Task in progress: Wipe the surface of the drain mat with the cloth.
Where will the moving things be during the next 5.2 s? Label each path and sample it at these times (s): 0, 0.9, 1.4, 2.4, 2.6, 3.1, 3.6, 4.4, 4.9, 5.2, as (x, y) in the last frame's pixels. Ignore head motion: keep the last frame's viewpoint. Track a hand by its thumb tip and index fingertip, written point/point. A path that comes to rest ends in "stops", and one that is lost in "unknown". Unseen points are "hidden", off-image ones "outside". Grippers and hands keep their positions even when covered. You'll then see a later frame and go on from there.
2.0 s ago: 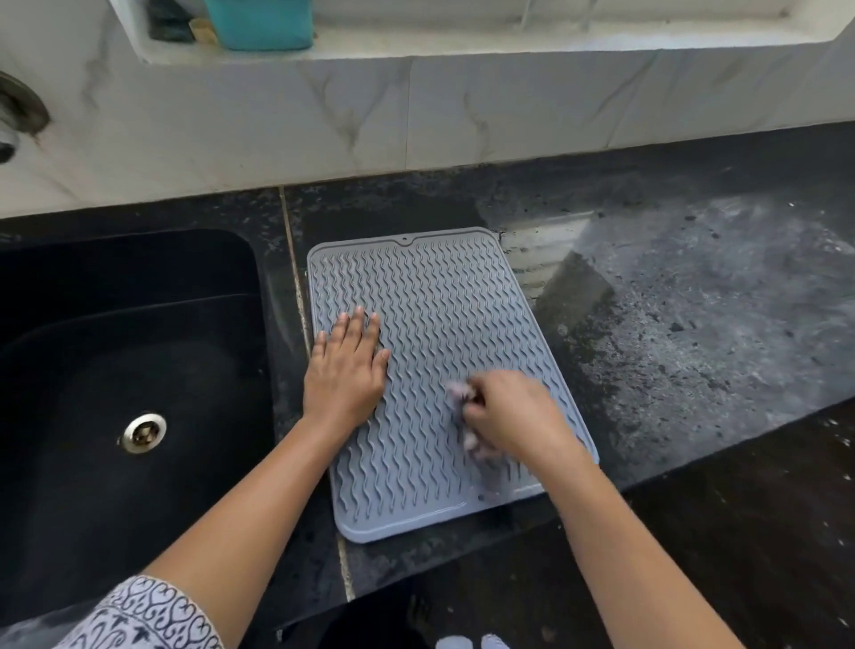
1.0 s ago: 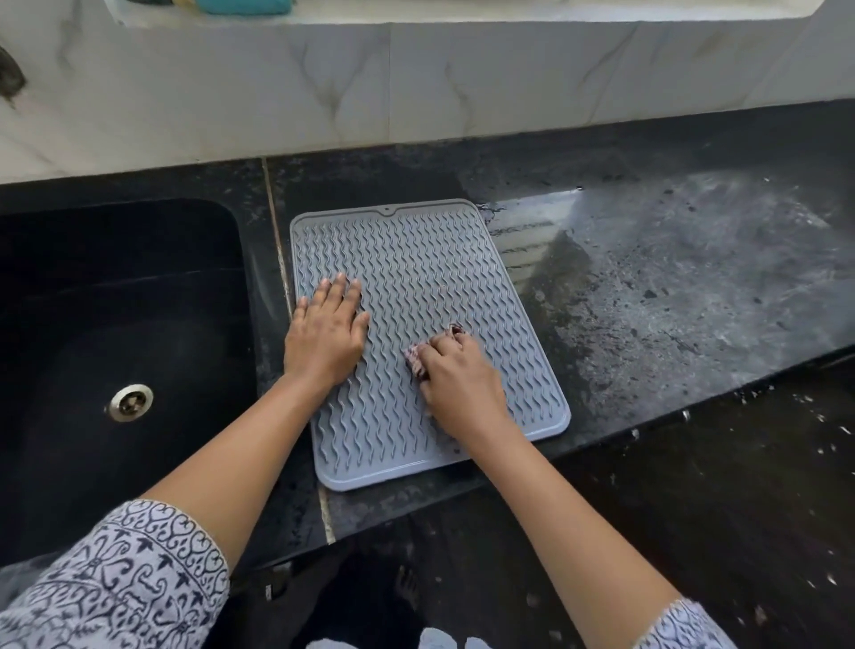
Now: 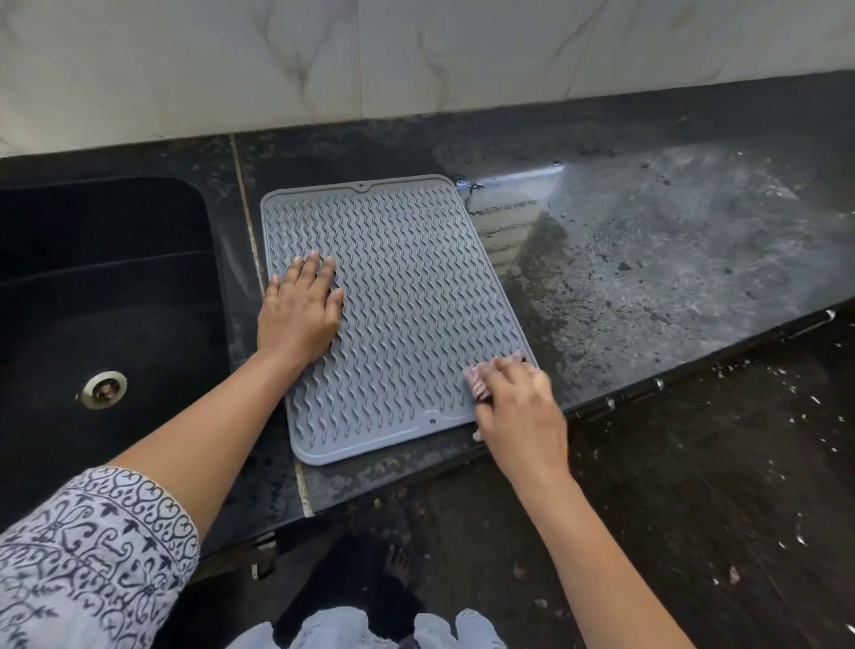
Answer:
pink plaid cloth: (486, 383) (398, 412) (455, 409) (465, 385) (483, 371) (466, 327) (431, 314) (323, 257) (319, 294) (317, 203)
left hand: (335, 288)/(325, 254) (337, 288)/(325, 254) (336, 287)/(325, 253) (338, 287)/(325, 253) (337, 286)/(325, 253) (335, 287)/(324, 252) (336, 287)/(326, 254) (268, 220)/(266, 192) stops
right hand: (478, 405)/(484, 371) (393, 444)/(390, 406) (453, 421)/(452, 402) (459, 380)/(461, 373) (474, 355)/(468, 350) (468, 306)/(467, 295) (434, 296)/(437, 300) (320, 234)/(319, 236) (318, 271)/(322, 267) (306, 222)/(311, 200)

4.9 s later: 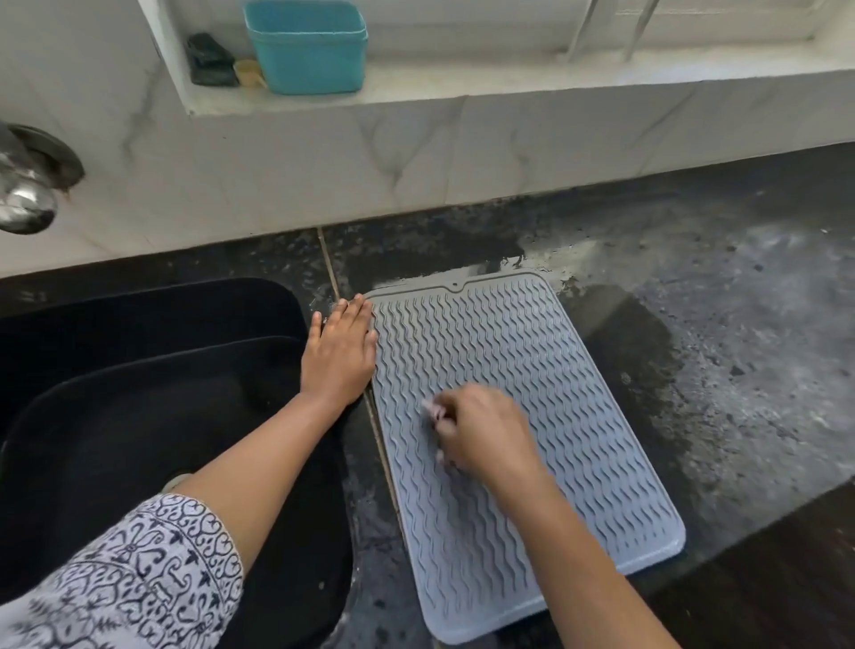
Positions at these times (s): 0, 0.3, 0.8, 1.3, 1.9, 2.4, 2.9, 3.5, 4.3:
pink plaid cloth: (438, 426) (419, 311) (422, 324) (437, 363) (457, 396) (492, 535) (475, 462) (492, 474) (508, 584)
left hand: (369, 329)/(363, 296) (374, 329)/(365, 297) (375, 329)/(364, 296) (373, 330)/(364, 296) (374, 330)/(365, 296) (377, 331)/(367, 299) (413, 422)/(393, 360) stops
right hand: (439, 402)/(437, 391) (409, 333)/(410, 306) (418, 326)/(418, 305) (440, 353)/(436, 341) (461, 382)/(448, 366) (489, 508)/(482, 484) (472, 468)/(474, 443) (491, 484)/(485, 449) (500, 639)/(498, 590)

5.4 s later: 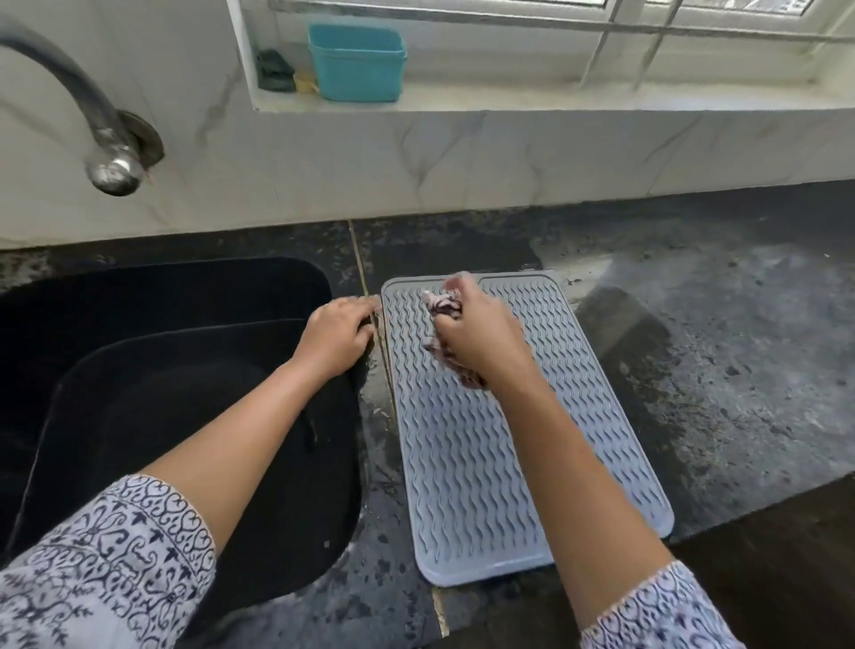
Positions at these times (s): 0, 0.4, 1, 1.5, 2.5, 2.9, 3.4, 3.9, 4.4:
pink plaid cloth: (448, 335) (400, 289) (392, 290) (410, 412) (414, 355) (433, 486) (451, 563) (438, 481) (440, 466)
left hand: (371, 322)/(378, 293) (379, 303)/(382, 275) (377, 301)/(381, 274) (378, 301)/(383, 274) (392, 322)/(396, 292) (397, 330)/(396, 293) (401, 351)/(401, 319) stops
right hand: (442, 309)/(443, 288) (394, 302)/(398, 281) (393, 292)/(393, 279) (411, 393)/(406, 382) (407, 367)/(403, 344) (428, 469)/(420, 447) (438, 614)/(431, 577) (450, 466)/(440, 439) (429, 502)/(427, 452)

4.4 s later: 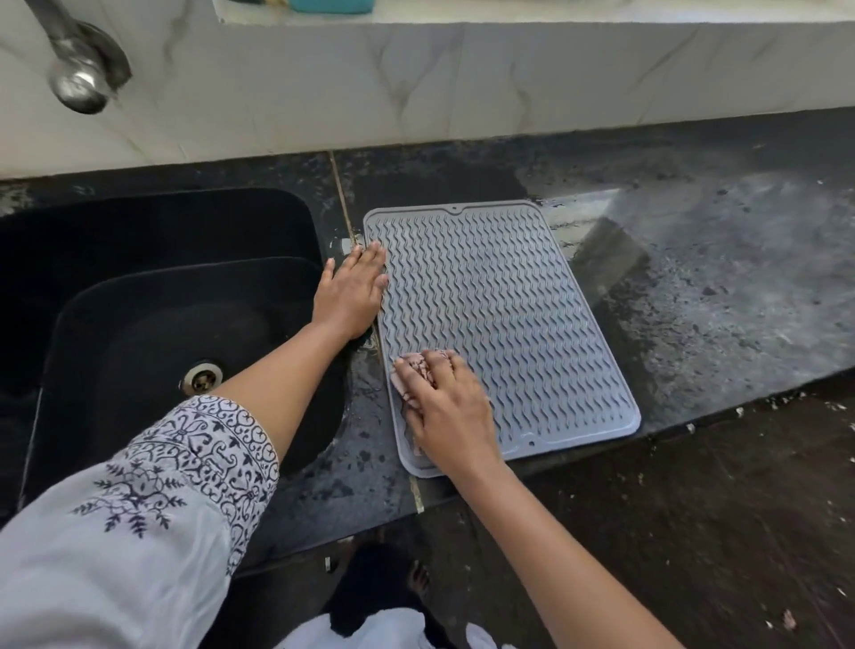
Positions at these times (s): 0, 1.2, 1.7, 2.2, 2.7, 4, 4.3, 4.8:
pink plaid cloth: (418, 375) (392, 234) (404, 342) (454, 330) (451, 287) (404, 266) (435, 410) (477, 444)
left hand: (381, 272)/(380, 245) (366, 241)/(365, 210) (370, 242)/(365, 209) (388, 253)/(365, 213) (402, 276)/(392, 242) (373, 270)/(368, 245) (373, 272)/(369, 245) (369, 277)/(367, 246)
right hand: (407, 405)/(406, 363) (384, 218)/(381, 207) (397, 328)/(400, 329) (441, 352)/(443, 332) (436, 306)/(441, 280) (393, 281)/(389, 264) (421, 458)/(415, 426) (492, 511)/(462, 473)

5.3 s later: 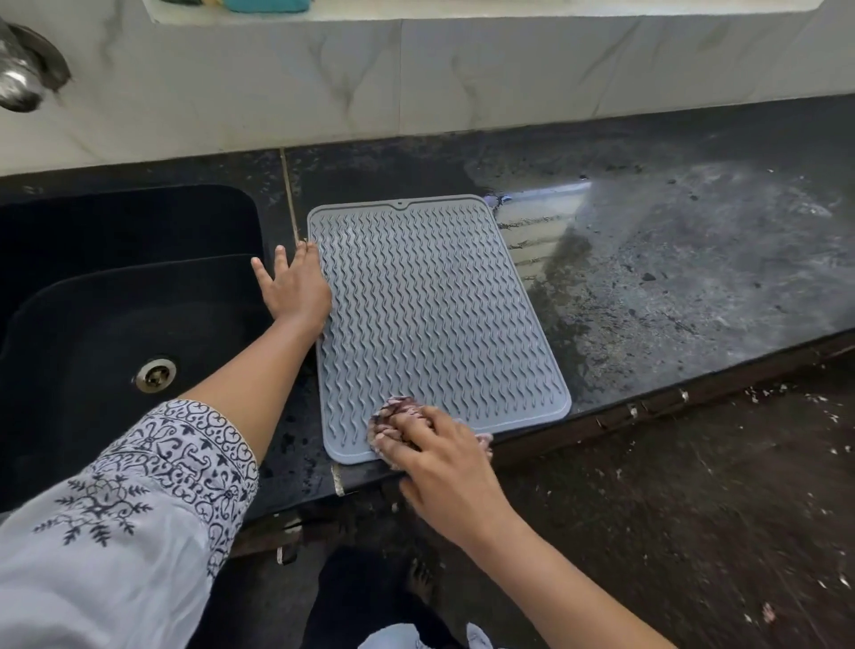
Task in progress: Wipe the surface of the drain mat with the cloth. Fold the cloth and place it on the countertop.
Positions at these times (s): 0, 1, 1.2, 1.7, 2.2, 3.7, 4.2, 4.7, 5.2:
pink plaid cloth: (401, 424) (477, 277) (508, 266) (405, 244) (419, 274) (416, 203) (397, 194) (395, 256) (390, 256)
left hand: (303, 272)/(305, 238) (339, 265)/(331, 242) (339, 265)/(331, 240) (339, 265)/(332, 240) (391, 233)/(381, 244) (423, 120)/(432, 124) (361, 71)/(369, 89) (360, 177)/(350, 188) (358, 248)/(325, 221)
right hand: (408, 484)/(387, 443) (474, 289)/(470, 266) (507, 262)/(509, 239) (390, 241)/(394, 210) (403, 225)/(421, 235) (434, 124)/(420, 149) (448, 161)/(440, 161) (453, 220)/(444, 200) (456, 198)/(442, 182)

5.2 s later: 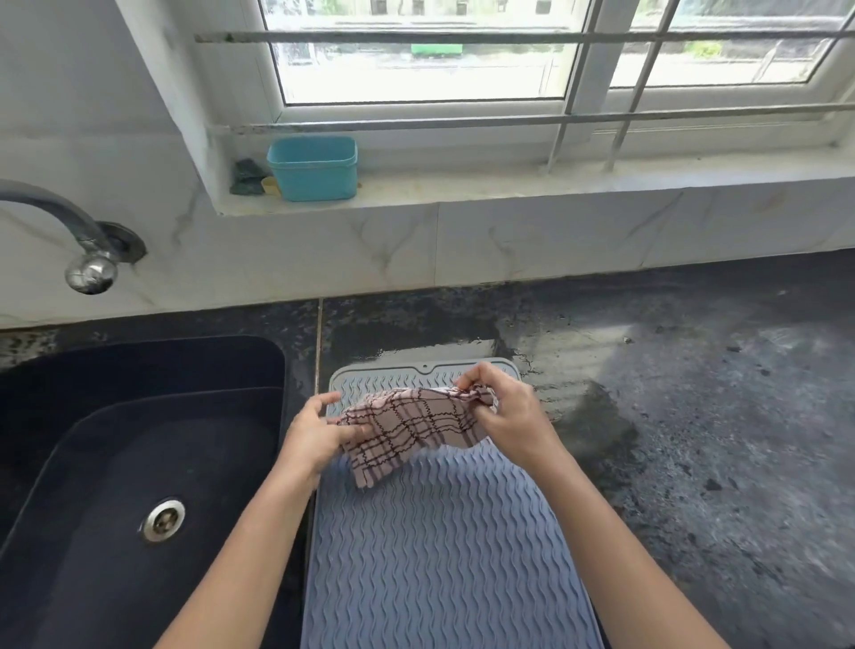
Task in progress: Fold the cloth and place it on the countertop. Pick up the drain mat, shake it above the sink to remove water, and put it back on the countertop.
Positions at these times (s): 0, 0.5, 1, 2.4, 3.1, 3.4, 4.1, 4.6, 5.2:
gray ribbed drain mat: (441, 511) (441, 511) (441, 511) (422, 509) (412, 488) (144, 380) outside (21, 359) (292, 380)
pink plaid cloth: (409, 427) (428, 363) (494, 394) (596, 413) stops
left hand: (369, 435)/(343, 395) (367, 361)/(363, 361) (471, 370)/(478, 383) (356, 392)/(344, 366) (256, 393)/(241, 376) outside outside outside outside
right hand: (475, 401)/(459, 390) (525, 316)/(522, 311) (530, 349)/(549, 345) (497, 370)/(498, 355) (416, 308)/(414, 309) (220, 159)/(248, 169) (30, 148)/(45, 148) (78, 162)/(92, 157) outside

